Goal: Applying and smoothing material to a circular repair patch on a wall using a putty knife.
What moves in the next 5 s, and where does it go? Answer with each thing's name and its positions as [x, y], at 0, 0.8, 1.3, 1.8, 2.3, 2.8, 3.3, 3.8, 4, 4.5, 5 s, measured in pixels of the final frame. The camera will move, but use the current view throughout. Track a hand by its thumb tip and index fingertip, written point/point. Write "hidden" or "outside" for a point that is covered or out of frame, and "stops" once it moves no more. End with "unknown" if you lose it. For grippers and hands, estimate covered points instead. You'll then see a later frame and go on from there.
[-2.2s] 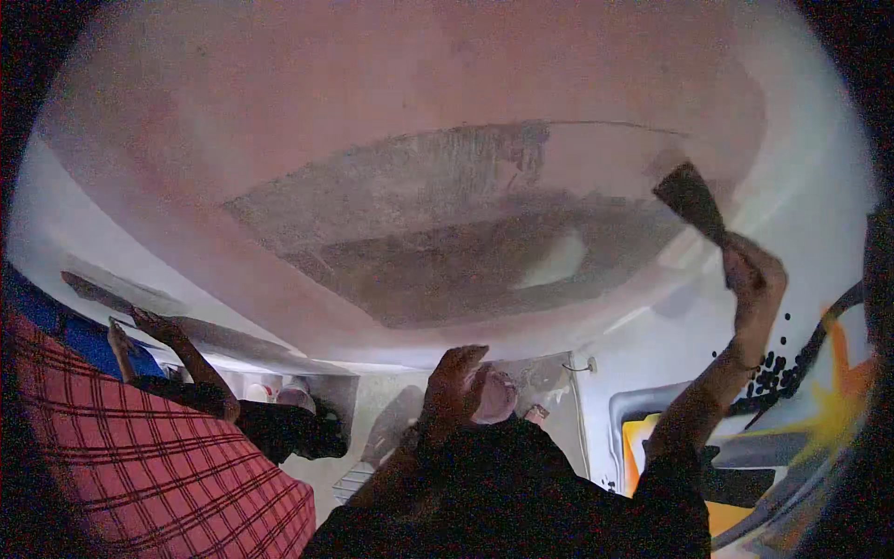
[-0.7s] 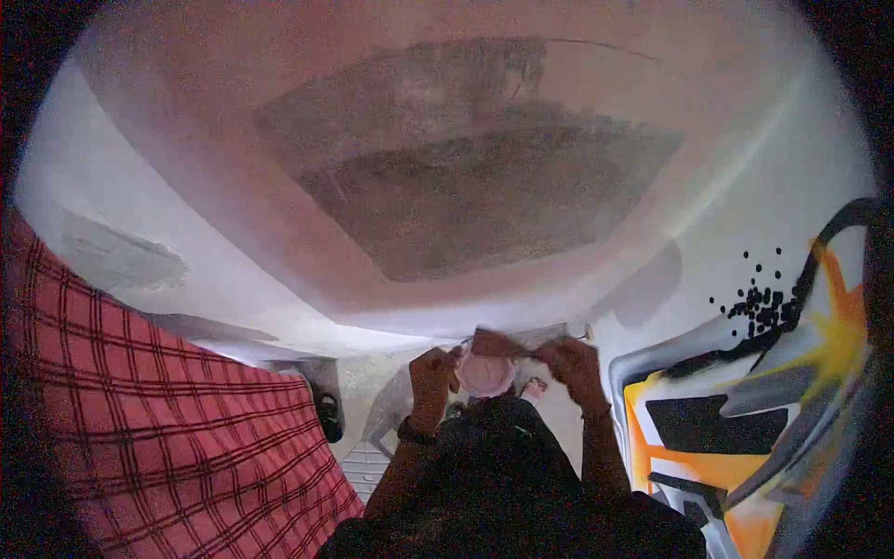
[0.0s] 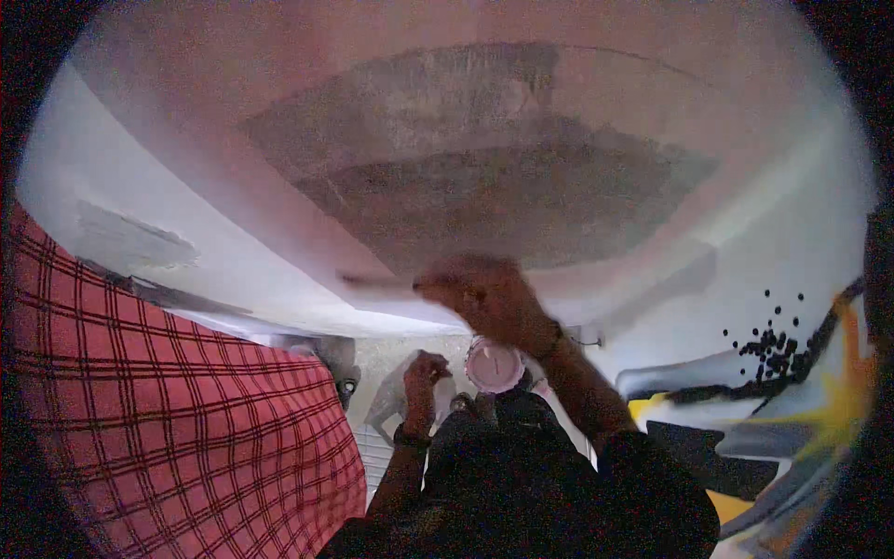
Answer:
putty knife: [408, 285] [509, 300] [525, 267] [580, 59] [543, 45] [561, 67] [558, 46] [560, 19] [538, 44] [543, 53] [560, 64]
left hand: [427, 355]/[443, 362] [479, 310]/[486, 314] [510, 275]/[522, 286] [537, 279]/[545, 290] [527, 266]/[531, 268] [609, 192]/[579, 115] [644, 183]/[588, 103] [619, 151]/[574, 79] [629, 155]/[591, 87] [620, 173]/[584, 94] [628, 186]/[603, 113]
right hand: [447, 283]/[443, 277] [537, 274]/[526, 279] [619, 221]/[583, 241] [665, 1]/[643, 36] outside/[618, 34] outside/[658, 4] outside outside outside outside outside

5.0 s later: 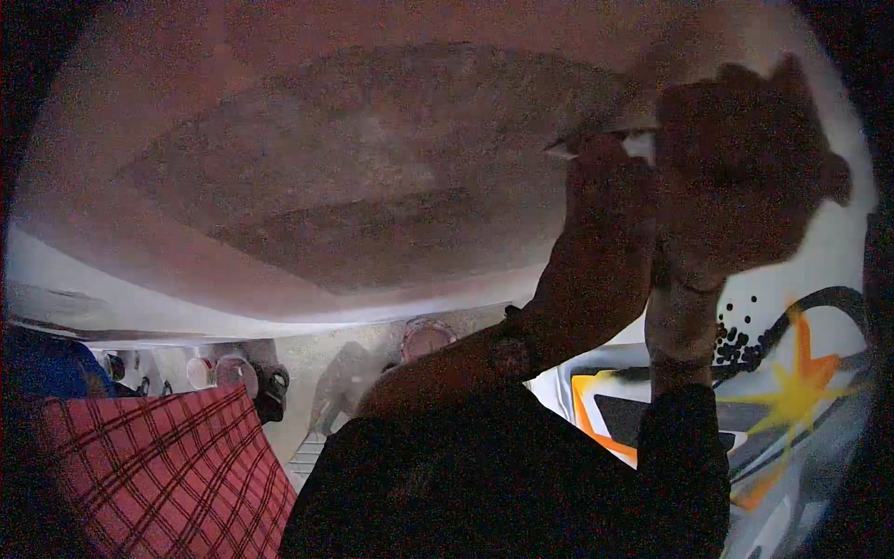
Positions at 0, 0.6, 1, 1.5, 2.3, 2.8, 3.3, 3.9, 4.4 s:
putty knife: [640, 130] [651, 122] [689, 95] [689, 98] [668, 110] [629, 104] [639, 114] [652, 99] [628, 96]
left hand: [657, 251]/[648, 176] [665, 249]/[653, 163] [680, 242]/[668, 152] [675, 240]/[664, 154] [679, 257]/[654, 157] [663, 256]/[632, 156] [667, 263]/[633, 157] [650, 259]/[624, 155] [640, 268]/[605, 157]
right hand: [833, 179]/[790, 97] [808, 169]/[800, 101] unknown

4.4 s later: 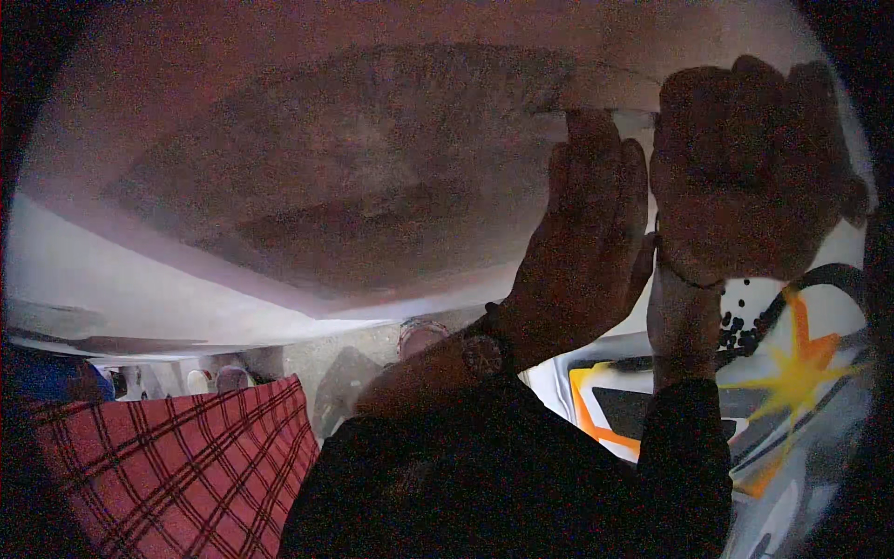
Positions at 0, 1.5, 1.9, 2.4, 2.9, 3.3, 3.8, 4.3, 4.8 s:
putty knife: [640, 110] [665, 103] [693, 100] [623, 283] [565, 327] [719, 179] [664, 197] [500, 316] [464, 347]
left hand: [646, 249]/[617, 158] [682, 241]/[661, 153] [688, 235]/[672, 152] [531, 294]/[508, 254] [522, 334]/[519, 331] [473, 338]/[471, 339] [454, 341]/[451, 338] [456, 321]/[454, 308] [468, 321]/[464, 325]
right hand: [832, 141]/[782, 154] [807, 115]/[783, 142] [797, 120]/[770, 148] [703, 276]/[680, 298] [657, 270]/[643, 294] [762, 239]/[742, 245] [732, 222]/[711, 234] [578, 288]/[561, 307] [468, 363]/[463, 372]

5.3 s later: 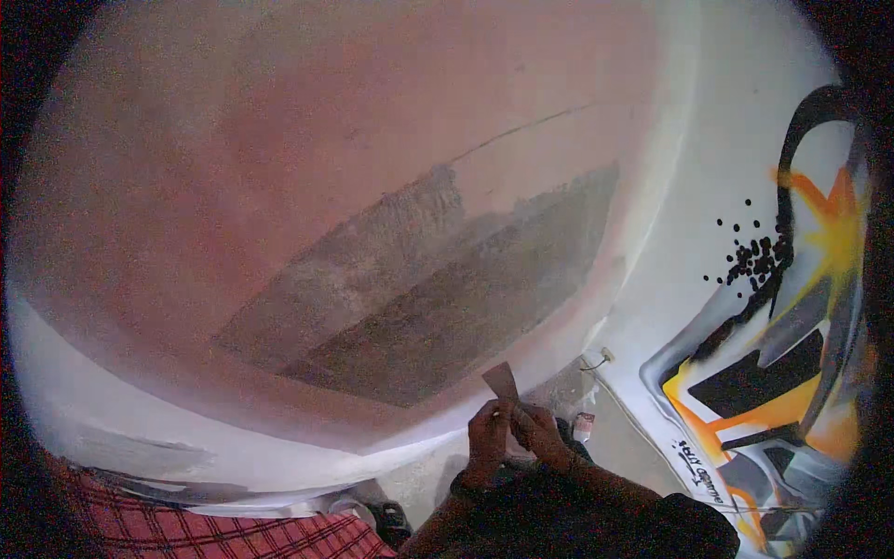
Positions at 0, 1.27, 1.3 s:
left hand: [504, 407]/[506, 405] [517, 388]/[530, 388] [516, 385]/[529, 384]

